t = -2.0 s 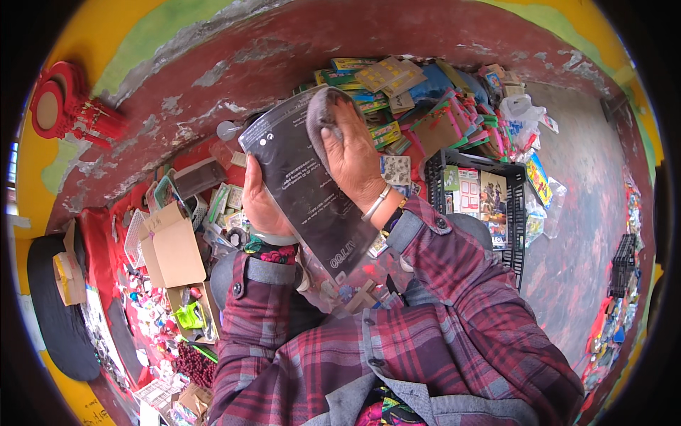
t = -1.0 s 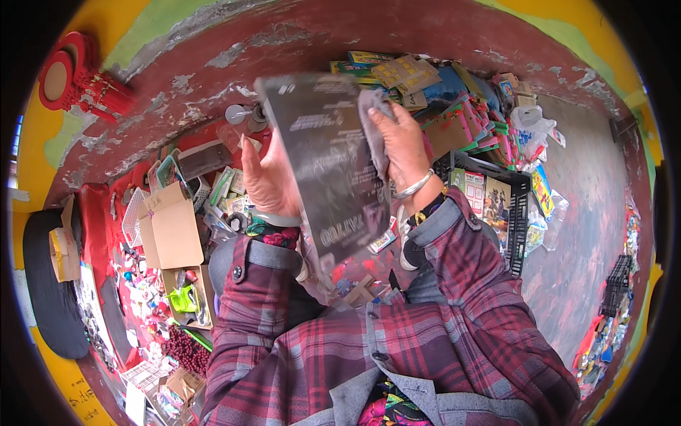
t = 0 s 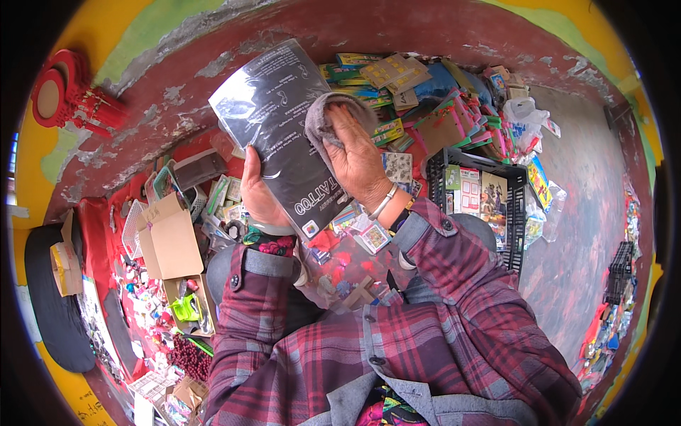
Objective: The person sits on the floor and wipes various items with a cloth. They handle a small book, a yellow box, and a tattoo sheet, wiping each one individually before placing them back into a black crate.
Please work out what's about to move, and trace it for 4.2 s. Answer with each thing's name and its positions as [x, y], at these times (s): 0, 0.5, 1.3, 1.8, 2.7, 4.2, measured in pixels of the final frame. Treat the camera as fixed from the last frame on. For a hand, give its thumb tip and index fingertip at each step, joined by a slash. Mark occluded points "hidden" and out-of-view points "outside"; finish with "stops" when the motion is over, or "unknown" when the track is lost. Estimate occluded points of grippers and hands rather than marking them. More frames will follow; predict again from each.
temporary tattoo sheet packet with black letters: [287, 133] [276, 129] [283, 138] [318, 150] [305, 145] [301, 147]
grey wiping cloth: [330, 122] [319, 137] [372, 125] [304, 156] [293, 193] [366, 154]
left hand: [251, 146]/[284, 124] [234, 147]/[268, 123] [234, 148]/[256, 126] [259, 154]/[295, 128] [240, 155]/[281, 128] [255, 149]/[279, 133]
right hand: [320, 148]/[322, 113] [314, 167]/[320, 129] [379, 108]/[384, 99] [306, 184]/[297, 145] [302, 224]/[284, 188] [360, 128]/[348, 122]

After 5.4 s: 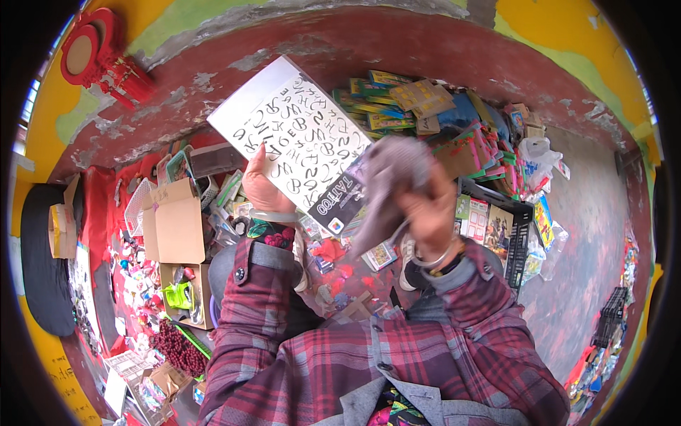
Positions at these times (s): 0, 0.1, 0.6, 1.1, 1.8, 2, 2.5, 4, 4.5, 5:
temporary tattoo sheet packet with black letters: [300, 141] [298, 143] [336, 152] [362, 171] [396, 184] [369, 186] [364, 183] [355, 138] [314, 115] [295, 115]
grey wiping cloth: [390, 181] [429, 148] [332, 186] [347, 155] [355, 135] [394, 133] [393, 122] [409, 151] [405, 116] [364, 133]
left hand: [262, 146]/[280, 124] [260, 145]/[280, 122] [288, 154]/[320, 139] [295, 164]/[334, 142] [363, 201]/[375, 187] [364, 206]/[374, 191] [356, 200]/[366, 184] [299, 155]/[344, 144] [305, 151]/[323, 134] [285, 147]/[312, 128]
right hand: [398, 191]/[394, 158] [445, 152]/[437, 125] [330, 217]/[315, 176] [339, 186]/[336, 146] [347, 154]/[350, 117] [387, 127]/[396, 103] [389, 134]/[397, 108] [405, 127]/[406, 119] [400, 138]/[409, 106] [366, 169]/[359, 133]

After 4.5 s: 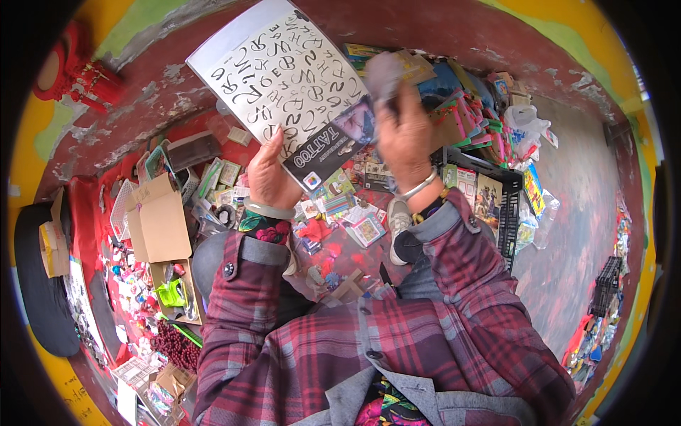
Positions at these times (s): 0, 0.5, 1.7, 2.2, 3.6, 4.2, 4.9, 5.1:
temporary tattoo sheet packet with black letters: [285, 91] [265, 93] [305, 103] [351, 129] [335, 214] [340, 212] [331, 218] [336, 223]
grey wiping cloth: [383, 83] [340, 104] [349, 134] [402, 119] [345, 161] [386, 134] [338, 159] [348, 157]
left hand: [278, 129]/[296, 110] [257, 126]/[284, 104] [297, 136]/[326, 120] [327, 166]/[342, 136] [349, 173]/[360, 170] [340, 169]/[348, 164] [349, 182]/[359, 176] [355, 180]/[364, 178]
right hand: [379, 107]/[386, 73] [345, 142]/[334, 105] [348, 122]/[354, 97] [405, 92]/[409, 84] [338, 150]/[354, 139] [405, 95]/[389, 94] [347, 163]/[348, 148] [346, 153]/[353, 137]

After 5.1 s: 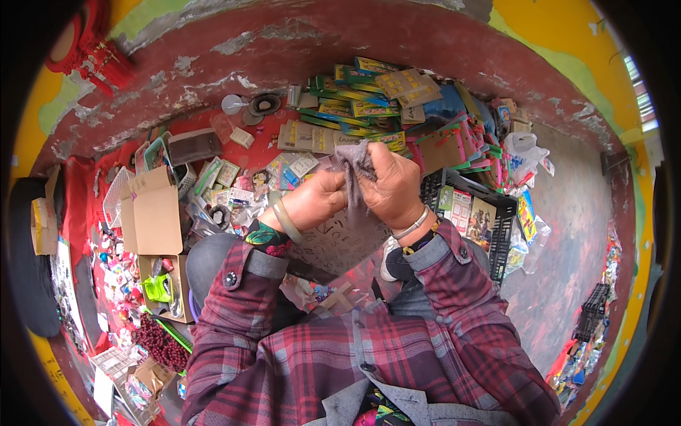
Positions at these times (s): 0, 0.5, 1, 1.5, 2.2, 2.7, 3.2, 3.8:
temporary tattoo sheet packet with black letters: [335, 236] [336, 223] [338, 230] [339, 214] [337, 212] [325, 211] [332, 206] [324, 186]
grey wiping cloth: [354, 173] [400, 148] [349, 162] [439, 140] [368, 162] [399, 152] [392, 162] [403, 143]
left hand: [358, 195]/[367, 194] [346, 184]/[353, 180] [356, 190]/[362, 187] [336, 175]/[344, 173] [335, 165]/[339, 165] [308, 159]/[315, 160] [289, 142]/[304, 145] [252, 132]/[276, 122]
right hand: [353, 168]/[362, 153] [405, 131]/[393, 125] [354, 170]/[360, 158] [455, 105]/[437, 103] [368, 172]/[372, 160] [401, 154]/[390, 143] [381, 165]/[376, 151] [424, 125]/[395, 129]

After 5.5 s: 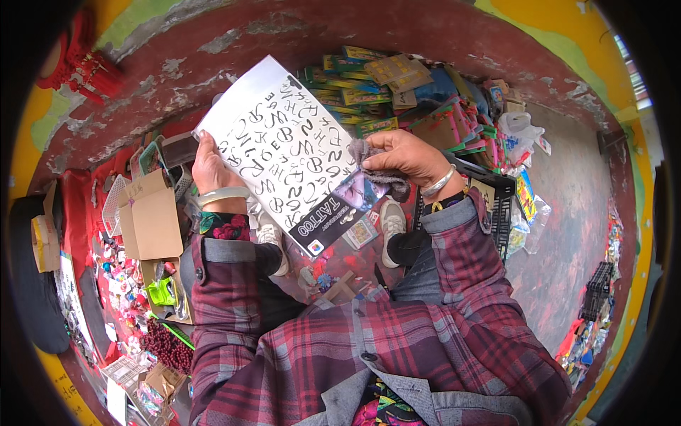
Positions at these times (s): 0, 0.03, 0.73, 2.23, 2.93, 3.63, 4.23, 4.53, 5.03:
temporary tattoo sheet packet with black letters: [287, 154] [286, 152] [322, 149] [347, 194] [335, 188] [330, 186] [338, 198] [339, 216] [322, 200]
grey wiping cloth: [372, 165] [373, 165] [383, 128] [355, 144] [354, 141] [355, 145] [378, 134] [365, 147] [421, 125]
left hand: [205, 129]/[219, 119] [204, 130]/[217, 120] [235, 119]/[210, 102] [337, 158]/[336, 161] [319, 153]/[317, 159] [319, 150]/[317, 159] [305, 136]/[308, 143] [323, 154]/[341, 153] [264, 136]/[290, 134]
right hand: [367, 164]/[354, 157] [369, 164]/[356, 157] [396, 133]/[385, 120] [362, 147]/[359, 142] [352, 153]/[356, 149] [349, 157]/[350, 145] [381, 147]/[381, 135] [374, 160]/[371, 151] [420, 112]/[415, 104]

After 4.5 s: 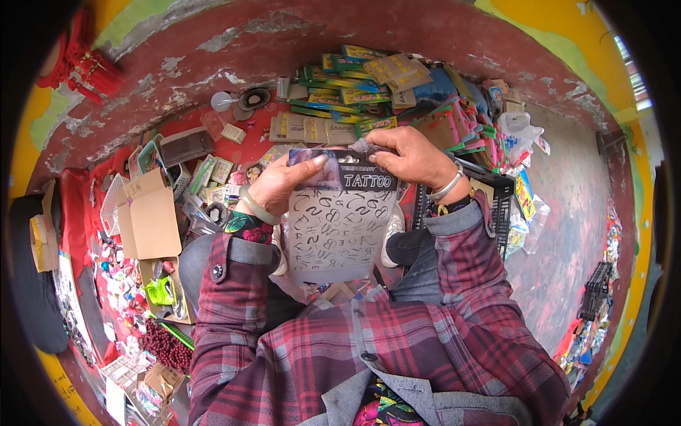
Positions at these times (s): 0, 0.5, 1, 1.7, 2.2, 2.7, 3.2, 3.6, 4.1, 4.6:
temporary tattoo sheet packet with black letters: [338, 216] [321, 200] [329, 184] [347, 153] [203, 128] [424, 202] [508, 283] [472, 276] [468, 283] [463, 284]
grey wiping cloth: [365, 147] [421, 125] [372, 106] [308, 149] [357, 148] [457, 338] [472, 330] [442, 322] [441, 322] [432, 321]
left hand: [322, 154]/[340, 153] [262, 135]/[289, 134] [288, 133]/[317, 133] [261, 128]/[293, 132] [134, 161]/[119, 150] [298, 137]/[336, 120] [366, 169]/[397, 166] [344, 193]/[372, 190] [357, 201]/[380, 201] [366, 206]/[385, 208]
right hand: [373, 160]/[370, 150] [420, 112]/[415, 104] [367, 117]/[375, 91] [299, 196]/[283, 170] [351, 165]/[356, 167] [482, 300]/[451, 278] [494, 311]/[492, 305] [462, 302]/[462, 300] [460, 306]/[460, 304] [452, 309]/[450, 305]

